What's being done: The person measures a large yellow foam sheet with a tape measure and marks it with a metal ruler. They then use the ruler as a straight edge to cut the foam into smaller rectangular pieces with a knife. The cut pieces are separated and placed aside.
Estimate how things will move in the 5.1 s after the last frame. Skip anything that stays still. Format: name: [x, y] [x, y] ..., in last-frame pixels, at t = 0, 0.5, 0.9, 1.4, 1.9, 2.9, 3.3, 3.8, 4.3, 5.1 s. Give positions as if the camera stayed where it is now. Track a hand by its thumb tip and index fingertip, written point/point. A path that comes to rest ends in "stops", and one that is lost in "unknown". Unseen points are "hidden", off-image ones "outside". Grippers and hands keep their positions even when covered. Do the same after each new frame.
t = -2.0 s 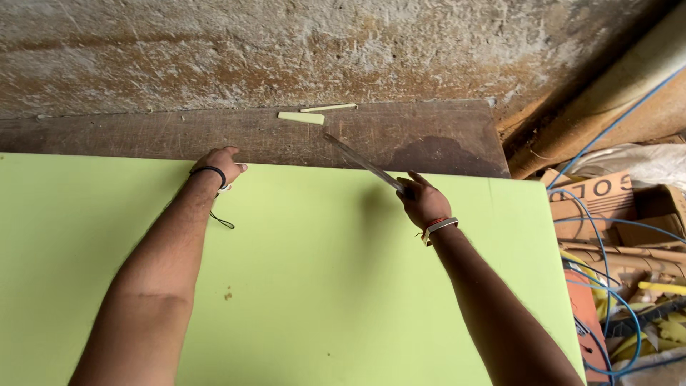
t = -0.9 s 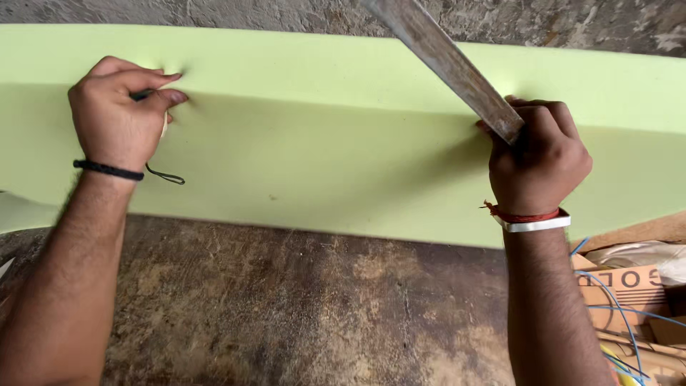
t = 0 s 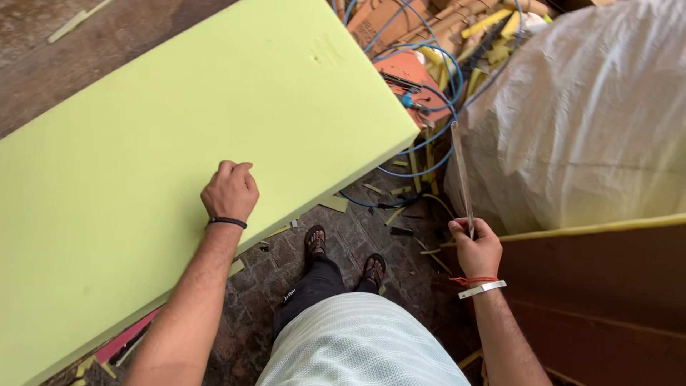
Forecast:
long flat metal knife blade: [463, 180] [496, 229] [394, 100] [314, 56] [300, 42] [321, 77] [347, 125] [372, 163] [387, 196] [398, 174]
blue tape measure with black strap: [93, 159] [243, 177] stops
left hand: [243, 173]/[247, 168] [282, 166]/[274, 146] [296, 153]/[286, 134] [307, 84]/[288, 57] [313, 96]/[292, 67] [350, 156]/[323, 129] [327, 131]/[302, 107] [319, 121]/[295, 97] [312, 116]/[288, 93] [259, 182]/[242, 163]
right hand: [454, 223]/[457, 225] [478, 280]/[484, 267] [403, 156]/[400, 148] [339, 104]/[337, 79] [329, 85]/[321, 63] [333, 104]/[326, 83] [364, 154]/[353, 132] [388, 194]/[377, 168] [410, 234]/[401, 208] [425, 230]/[426, 209]

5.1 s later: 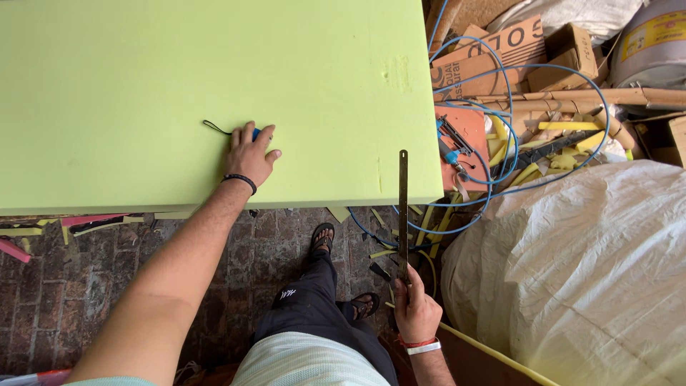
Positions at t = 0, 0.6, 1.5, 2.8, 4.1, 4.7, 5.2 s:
large yellow-green foam sheet: [209, 96] [209, 96] [209, 96] [237, 40] outside outside outside
long flat metal knife blade: [403, 217] [349, 122] [368, 126] outside outside outside outside
blue tape measure with black strap: [257, 137] [227, 49] [220, 3] hidden hidden hidden hidden
left hand: [277, 152]/[272, 127] [242, 74]/[242, 57] [341, 205]/[328, 153] [332, 9]/outside outside outside outside
right hand: [398, 282]/[410, 263] [355, 183]/[364, 170] [370, 181]/[378, 179] outside outside outside outside

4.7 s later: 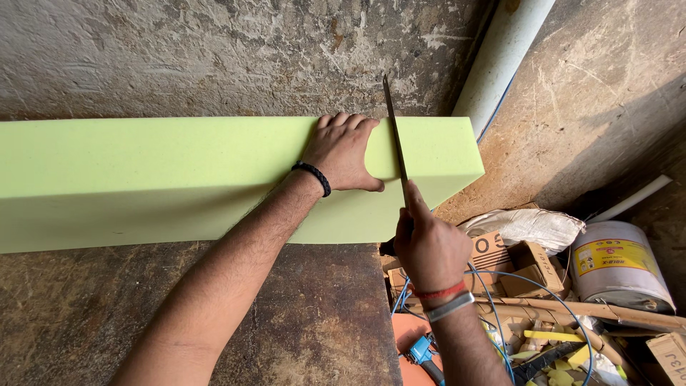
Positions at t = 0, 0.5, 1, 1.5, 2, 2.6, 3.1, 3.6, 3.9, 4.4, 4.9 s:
large yellow-green foam sheet: [230, 180] [230, 176] [225, 166] [225, 157] [213, 154] [222, 151] [230, 151] [230, 148] [228, 148] [225, 149] [219, 151]
long flat metal knife blade: [396, 137] [397, 167] [385, 145] [382, 153] [382, 165] [378, 201] [375, 203] [370, 200] [370, 219] [368, 222] [364, 220]
left hand: [378, 192]/[372, 120] [380, 183]/[375, 113] [379, 159]/[367, 95] [378, 140]/[365, 80] [380, 130]/[364, 74] [383, 130]/[368, 69] [382, 123]/[364, 65] [382, 119]/[364, 62] [382, 112]/[362, 74] [384, 110]/[373, 64] [382, 105]/[361, 92]
right hand: [403, 210]/[408, 182] [401, 204]/[403, 179] [393, 182]/[393, 160] [384, 181]/[386, 159] [384, 189]/[385, 168] [382, 241]/[386, 217] [377, 243]/[381, 222] [372, 222]/[377, 207] [372, 252]/[377, 232] [370, 249]/[374, 231] [366, 246]/[370, 230]

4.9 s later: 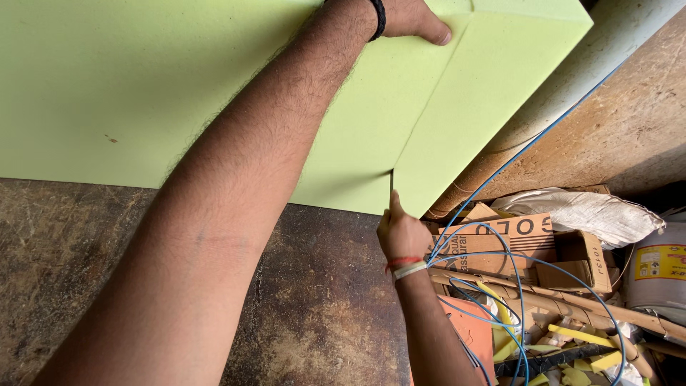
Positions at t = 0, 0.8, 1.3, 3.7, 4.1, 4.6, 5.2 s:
large yellow-green foam sheet: [230, 86] [232, 86] [226, 88] hidden [186, 91] [160, 239] [156, 268]
narrow yellow-green foam block: hidden hidden hidden [461, 100] [461, 100] [451, 207] [437, 256]
long flat metal knife blade: [391, 182] [385, 200] [383, 194] [400, 261] [551, 171] [476, 153] [483, 231]
right hand: [390, 211]/[396, 193] [383, 228]/[390, 209] [380, 216]/[387, 201] [395, 320]/[408, 299] [507, 214]/[486, 207] [484, 197]/[456, 200] [482, 282]/[463, 280]

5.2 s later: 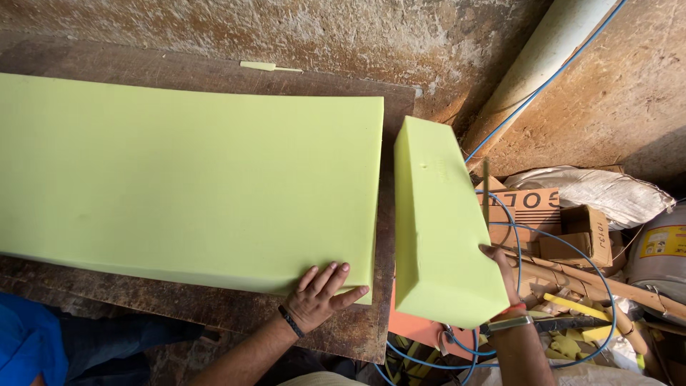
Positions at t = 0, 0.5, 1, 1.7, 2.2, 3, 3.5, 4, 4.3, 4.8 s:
large yellow-green foam sheet: [193, 184] [164, 192] stops
narrow yellow-green foam block: [442, 223] [399, 176] [363, 198] [386, 196] [365, 187] [302, 205] [270, 186] [264, 184] [275, 185] [218, 170]
long flat metal knife blade: [487, 198] [450, 182] [389, 185] [421, 192] [392, 224] [411, 165] [479, 172] [410, 160] [398, 148] [342, 150]
left hand: [336, 276]/[362, 278] [315, 300]/[315, 275] [279, 334]/[268, 319] [283, 297]/[278, 284] [256, 261]/[250, 223] [242, 216]/[226, 180] [256, 217]/[254, 159] [241, 258]/[236, 230] [247, 272]/[233, 255] [157, 204]/[191, 199]
right hand: [480, 245]/[463, 245] [433, 248]/[424, 228] [381, 198]/[369, 196] [411, 209]/[404, 198] [339, 266]/[361, 253] [420, 235]/[416, 244] [469, 236]/[463, 243] [404, 211]/[406, 210] [377, 195]/[395, 188] [360, 187]/[369, 175]

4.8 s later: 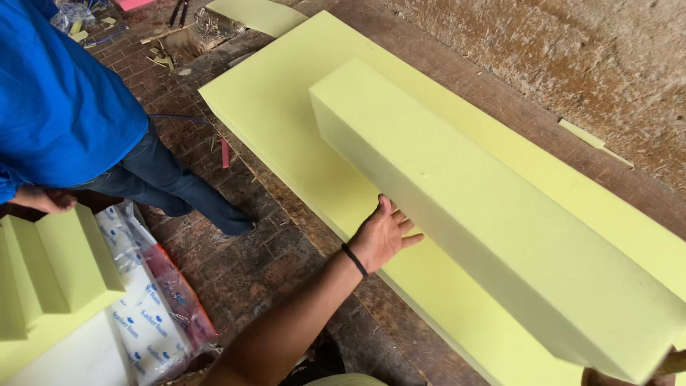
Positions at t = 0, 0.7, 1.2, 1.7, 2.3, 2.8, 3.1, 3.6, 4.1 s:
large yellow-green foam sheet: [439, 209] [439, 209] [439, 209] [439, 209] [439, 209] [439, 209] [439, 209] [439, 209] [399, 190]
narrow yellow-green foam block: [488, 220] [360, 203] [191, 205] [38, 289] [5, 314] outside outside hidden hidden
long flat metal knife blade: [588, 256] [500, 207] [391, 112] [247, 146] [280, 184] [227, 123] [252, 116] [285, 106] [303, 66]
left hand: [388, 200]/[395, 201] [338, 185]/[331, 181] [151, 249]/[172, 250] [58, 326]/[83, 322] [98, 323]/[68, 346] [241, 197]/[249, 191] [251, 191]/[255, 185] [258, 141]/[264, 134] [326, 100]/[331, 82]
right hand: [605, 320]/[624, 313] [465, 258]/[459, 258] [392, 167]/[389, 173] [277, 175]/[281, 180] [284, 198]/[290, 204] [241, 170]/[244, 171] [250, 168]/[255, 174] [347, 197]/[347, 198] [327, 248]/[347, 261]

